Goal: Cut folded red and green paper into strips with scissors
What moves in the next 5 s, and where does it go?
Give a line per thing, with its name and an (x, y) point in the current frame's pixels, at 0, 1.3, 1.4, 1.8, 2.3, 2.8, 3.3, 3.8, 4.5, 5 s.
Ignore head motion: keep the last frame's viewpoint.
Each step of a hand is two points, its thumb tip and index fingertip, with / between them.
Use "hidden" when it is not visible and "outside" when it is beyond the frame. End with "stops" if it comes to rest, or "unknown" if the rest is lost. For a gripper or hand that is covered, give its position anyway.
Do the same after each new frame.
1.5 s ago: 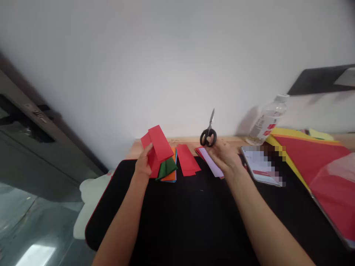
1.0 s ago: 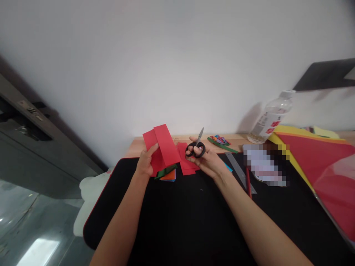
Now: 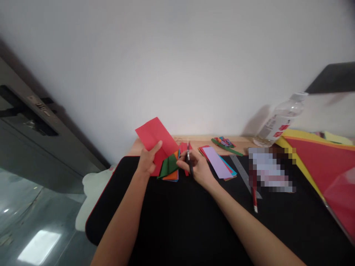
creased red paper sheet: (156, 140) (176, 141) (173, 141) (170, 142) (164, 139) (174, 143) (184, 138) (176, 141) (152, 138) (171, 129)
black-handled scissors: (189, 158) (210, 150) (208, 151) (200, 156) (203, 157) (208, 157) (216, 154) (209, 158) (200, 156) (190, 165)
left hand: (163, 144)/(160, 137) (172, 146)/(171, 141) (170, 145)/(170, 140) (169, 145)/(169, 141) (166, 142)/(165, 141) (178, 152)/(175, 142) (176, 149)/(179, 145) (183, 153)/(180, 144) (160, 142)/(156, 139) (173, 133)/(170, 130)
right hand: (178, 163)/(182, 158) (196, 150)/(203, 149) unknown

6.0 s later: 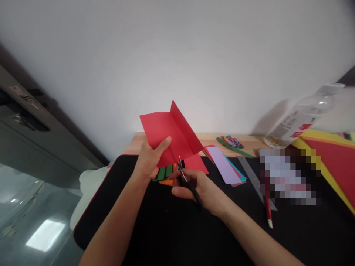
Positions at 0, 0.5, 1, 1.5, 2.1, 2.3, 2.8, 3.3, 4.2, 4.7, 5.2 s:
left hand: (172, 138)/(170, 137) (174, 139)/(173, 140) (174, 139)/(172, 140) (173, 140)/(172, 142) stops
right hand: (171, 195)/(171, 181) (169, 194)/(169, 182) (170, 190)/(171, 182) (170, 189)/(170, 182) (170, 190)/(171, 182) (169, 192)/(171, 183) (169, 189)/(171, 182) (170, 188)/(173, 183) stops

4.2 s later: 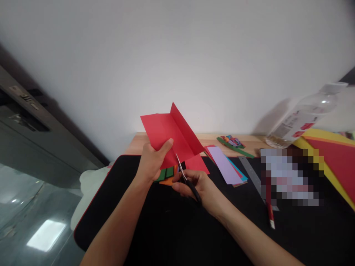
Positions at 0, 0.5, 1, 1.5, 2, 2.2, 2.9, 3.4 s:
creased red paper sheet: (170, 137) (172, 137) (173, 138) (173, 138) (173, 138) (173, 138) (174, 139) (176, 140)

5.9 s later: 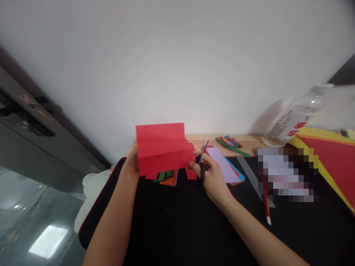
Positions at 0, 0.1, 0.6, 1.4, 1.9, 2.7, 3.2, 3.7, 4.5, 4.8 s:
creased red paper sheet: (164, 149) (164, 155) (183, 159) (185, 149) (155, 136) (166, 139) stops
black-handled scissors: (202, 160) (201, 162) (208, 159) (212, 157) (188, 176) (184, 179) stops
left hand: (156, 137)/(156, 140) (153, 135)/(158, 139) (188, 162)/(187, 149) (194, 157)/(191, 147) (162, 137)/(160, 133) (175, 144)/(171, 138) stops
right hand: (189, 161)/(192, 154) (188, 162)/(191, 155) (196, 155)/(198, 149) (196, 156)/(202, 149) (176, 181)/(178, 174) (171, 191)/(170, 182) (171, 190)/(171, 181) (172, 192)/(171, 181) (171, 192)/(172, 183) (171, 191)/(174, 183)

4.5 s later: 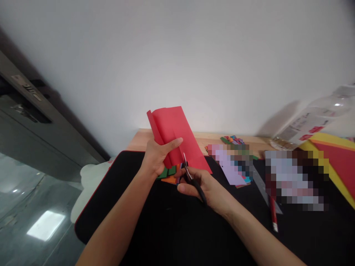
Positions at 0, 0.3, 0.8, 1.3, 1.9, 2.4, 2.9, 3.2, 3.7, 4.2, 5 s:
right hand: (177, 192)/(176, 181) (176, 190)/(177, 181) (175, 186)/(178, 183) (175, 186)/(177, 180) (175, 184)/(178, 182) stops

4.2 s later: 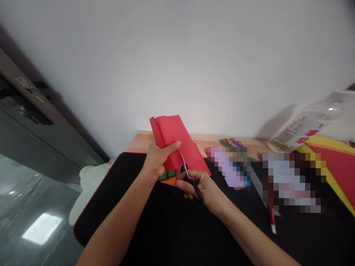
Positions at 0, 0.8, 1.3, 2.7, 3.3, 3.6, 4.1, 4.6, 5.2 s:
creased red paper sheet: (172, 141) (174, 143) (177, 144) (177, 144) (176, 144) (176, 145) (179, 146) stops

